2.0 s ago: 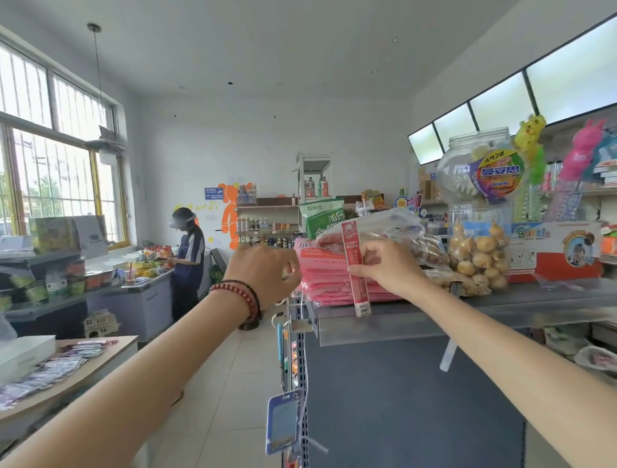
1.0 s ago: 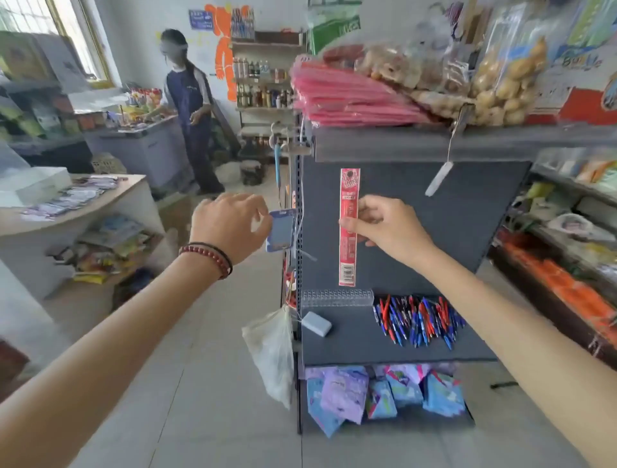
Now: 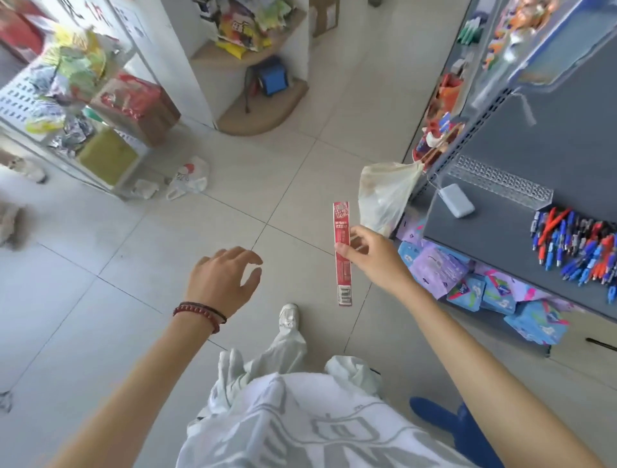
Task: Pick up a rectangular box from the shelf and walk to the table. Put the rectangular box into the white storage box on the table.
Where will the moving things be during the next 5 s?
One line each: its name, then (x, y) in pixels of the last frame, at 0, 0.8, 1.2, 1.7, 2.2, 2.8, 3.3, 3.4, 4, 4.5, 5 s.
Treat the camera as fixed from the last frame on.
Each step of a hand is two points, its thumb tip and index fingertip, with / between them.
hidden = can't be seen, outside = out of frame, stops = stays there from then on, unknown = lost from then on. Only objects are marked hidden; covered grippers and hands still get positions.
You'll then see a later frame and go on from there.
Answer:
red pen refill pack: (342, 254) (321, 123) (327, 56) outside outside outside outside outside outside outside outside
left hand: (258, 266)/(259, 262) (254, 114)/(256, 116) (255, 48)/(258, 53) outside outside outside outside outside outside outside outside
right hand: (335, 245)/(340, 247) (316, 119)/(315, 121) (326, 48)/(328, 51) outside outside outside outside outside outside outside outside

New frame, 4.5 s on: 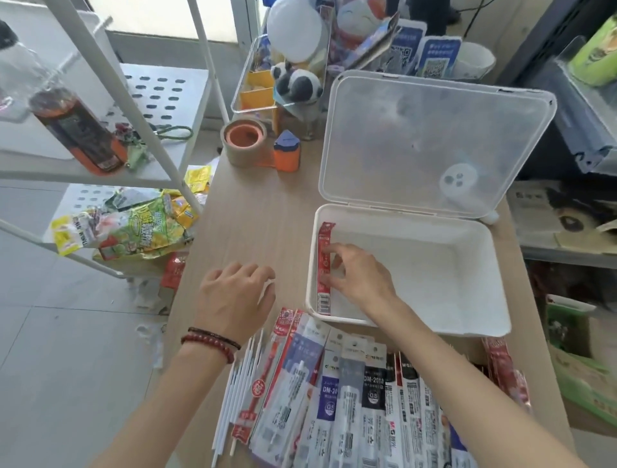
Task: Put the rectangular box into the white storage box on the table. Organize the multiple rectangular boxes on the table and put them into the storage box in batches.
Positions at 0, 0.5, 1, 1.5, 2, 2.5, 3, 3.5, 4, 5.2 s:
red pen refill pack: (325, 269) (325, 253) stops
pink-topped refill pack: hidden hidden hidden hidden hidden hidden hidden (319, 407) (327, 411) (359, 270)
purple and white refill pack: (325, 410) (325, 410) (325, 410) (325, 410) (339, 416) (330, 432) (323, 446) (304, 464) outside (325, 317)
gray refill pack: (348, 405) (348, 405) (348, 405) (348, 405) (359, 410) (344, 394) (320, 391) (288, 392) (294, 403) (311, 250)
lavender refill pack: (291, 388) (291, 388) (291, 388) (310, 389) (343, 381) hidden hidden hidden hidden hidden
pile of assorted refill packs: (424, 410) (424, 410) (424, 410) (424, 410) (434, 401) (416, 393) (411, 392) (413, 382) stops
left hand: (268, 284)/(268, 281) (265, 295)/(259, 292) (343, 431)/(326, 395) (353, 427)/(296, 358) (385, 433)/(332, 366) (368, 415)/(336, 366) (338, 402)/(330, 392) (309, 406)/(308, 402) (314, 414)/(310, 393) (330, 256)/(316, 235)
right hand: (320, 275)/(324, 247) (329, 290)/(332, 267) (427, 433)/(426, 403) (452, 453)/(453, 423) (476, 440)/(513, 401) (453, 440)/(491, 395) (456, 446)/(495, 397) (370, 449)/(370, 409) (325, 444)/(329, 428) (360, 272)/(359, 248)

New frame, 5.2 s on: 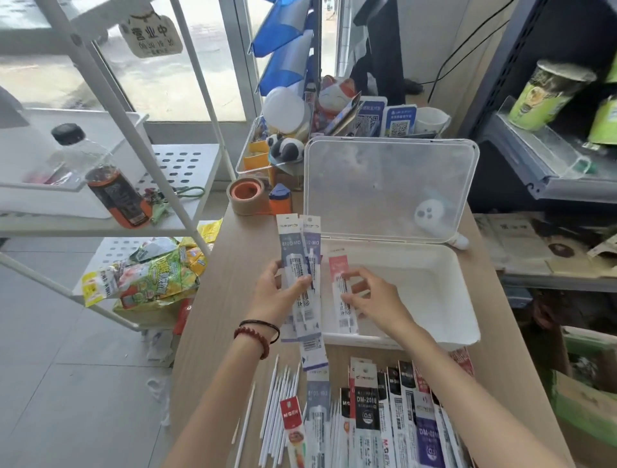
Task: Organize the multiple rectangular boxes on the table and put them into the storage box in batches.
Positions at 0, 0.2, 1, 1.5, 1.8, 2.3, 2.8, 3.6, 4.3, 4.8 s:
pink-topped refill pack: (342, 292) (343, 302) (332, 278) (332, 278) (332, 278) (332, 278) hidden hidden hidden hidden
gray-blue refill pack: (312, 265) (312, 263) (320, 269) (348, 278) (348, 297) (347, 299) (344, 278) hidden hidden hidden
purple and white refill pack: (311, 333) (311, 328) (324, 343) (318, 319) (316, 316) (314, 319) (324, 317) (343, 295) (351, 316) (351, 316)
gray refill pack: (297, 275) (294, 273) (306, 281) (297, 283) (295, 280) (290, 284) (294, 285) (290, 280) (305, 279) (346, 257)
right hand: (343, 293)/(340, 272) (340, 302)/(339, 279) (328, 279)/(331, 271) (357, 280)/(359, 268) (356, 296)/(348, 284) (348, 303)/(347, 281) (322, 309)/(325, 286) (340, 295)/(339, 274) (324, 277)/(330, 252) (351, 276)/(360, 247)

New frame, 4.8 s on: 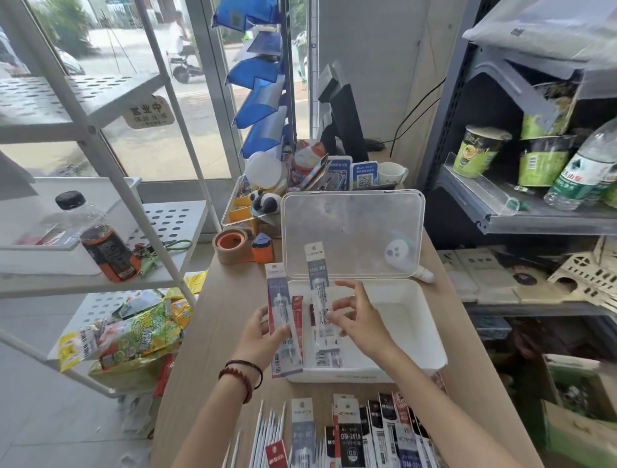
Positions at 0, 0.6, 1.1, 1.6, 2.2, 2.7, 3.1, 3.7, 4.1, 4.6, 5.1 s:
gray refill pack: (321, 294) (323, 333) (322, 341) hidden hidden hidden hidden hidden hidden hidden hidden
lavender refill pack: (282, 320) (282, 321) (283, 317) (302, 331) (324, 329) (327, 335) stops
red pen refill pack: hidden (268, 314) (269, 311) (284, 323) (277, 312) (281, 309) (293, 303) (298, 317) (302, 326) stops
red pen refill pack: hidden (272, 348) (266, 330) (273, 338) (267, 327) (268, 315) (285, 330) (261, 329) (246, 336) (276, 324) (311, 317)
left hand: (290, 326)/(282, 308) (288, 330)/(280, 317) (288, 322)/(279, 311) (293, 331)/(286, 324) (286, 318)/(280, 310) (285, 308)/(280, 300) (295, 306)/(297, 304) (261, 322)/(262, 316) (243, 331)/(245, 324) (276, 315)/(271, 308) (266, 343)/(265, 337)
right hand: (327, 312)/(334, 285) (324, 350)/(324, 317) (298, 323)/(303, 302) (304, 336)/(310, 315) (329, 336)/(327, 314) (308, 300)/(309, 300) (293, 306)/(300, 292) (304, 321)/(306, 309) (309, 331)/(311, 320) (276, 338)/(284, 310) (313, 325)/(313, 308)

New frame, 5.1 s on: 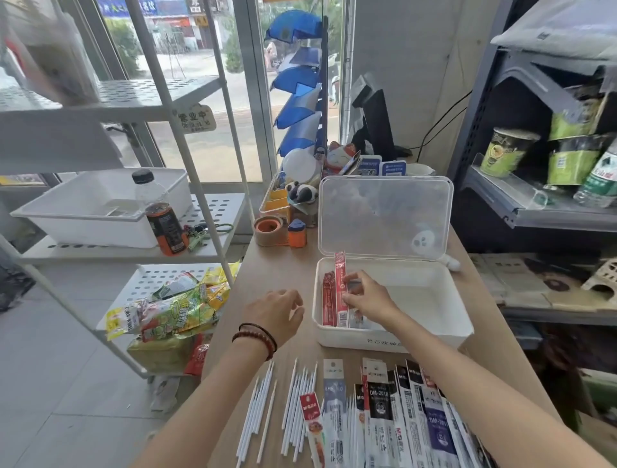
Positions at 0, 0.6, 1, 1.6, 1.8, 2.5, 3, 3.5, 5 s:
purple and white refill pack: (441, 439) (441, 439) (441, 439) (441, 439) (441, 439) (441, 439) (440, 454) (401, 445) (365, 301)
narrow black-topped refill pack: hidden hidden hidden hidden hidden hidden hidden (402, 367) (339, 279)
red-topped white refill pack: (314, 430) (314, 430) (314, 430) (325, 422) (342, 418) (382, 401) hidden hidden hidden
bunch of wide black-and-white refill packs: (380, 415) (380, 415) (380, 415) (380, 415) (374, 426) (393, 412) (395, 403) (366, 394) (321, 280)
pile of assorted refill packs: (422, 413) (422, 413) (422, 413) (422, 413) (430, 427) (447, 425) (449, 424) (443, 433) (418, 407)
left hand: (303, 301)/(302, 299) (295, 325)/(294, 321) (326, 409)/(322, 399) (345, 449)/(327, 425) (356, 443)/(342, 421) (437, 442)/(388, 403) (443, 438)/(383, 401) (394, 428)/(365, 408) (343, 290)/(332, 285)
right hand: (344, 294)/(343, 280) (325, 295)/(331, 282) (393, 395)/(392, 371) (461, 444)/(462, 412) (467, 452)/(474, 413) (465, 452)/(469, 410) (463, 448)/(467, 407) (464, 451)/(467, 409) (362, 293)/(372, 280)

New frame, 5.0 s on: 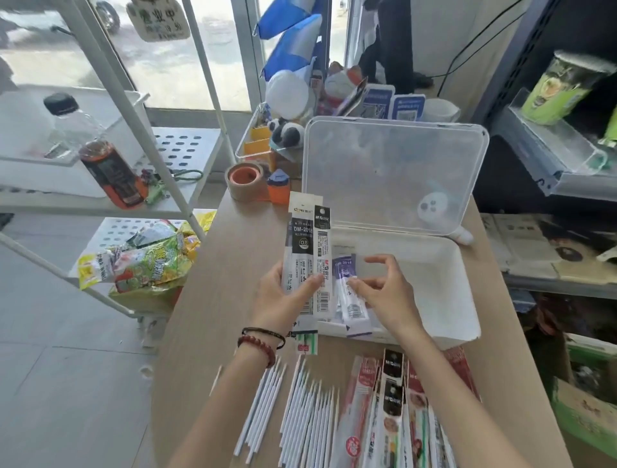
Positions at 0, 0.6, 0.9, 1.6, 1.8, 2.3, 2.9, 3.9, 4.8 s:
purple and white refill pack: (351, 292) (345, 281) (343, 281) (339, 299) stops
narrow black-topped refill pack: (322, 261) (319, 257) (317, 263) (303, 276) (306, 279) (337, 265) (366, 295) (382, 336) (382, 336)
red-topped white refill pack: hidden hidden hidden hidden hidden hidden hidden (331, 289) (382, 277)
bunch of wide black-and-white refill packs: (302, 256) (294, 258) (294, 259) (287, 261) (291, 261) (254, 263) (304, 266) (302, 256) (329, 245)
left hand: (324, 277)/(313, 268) (317, 276)/(308, 267) (318, 276)/(309, 267) (310, 281)/(302, 270) (312, 283)/(305, 272) (275, 274)/(269, 273) (320, 279)/(315, 276) (321, 267)/(314, 262) (342, 258)/(334, 248)
right hand: (349, 276)/(364, 259) (345, 268)/(340, 261) (335, 298)/(342, 263) (341, 259)/(341, 256) (317, 269)/(323, 250) (345, 261)/(355, 247) (371, 289)/(381, 272) (338, 285)/(342, 273) (377, 278)/(382, 276)

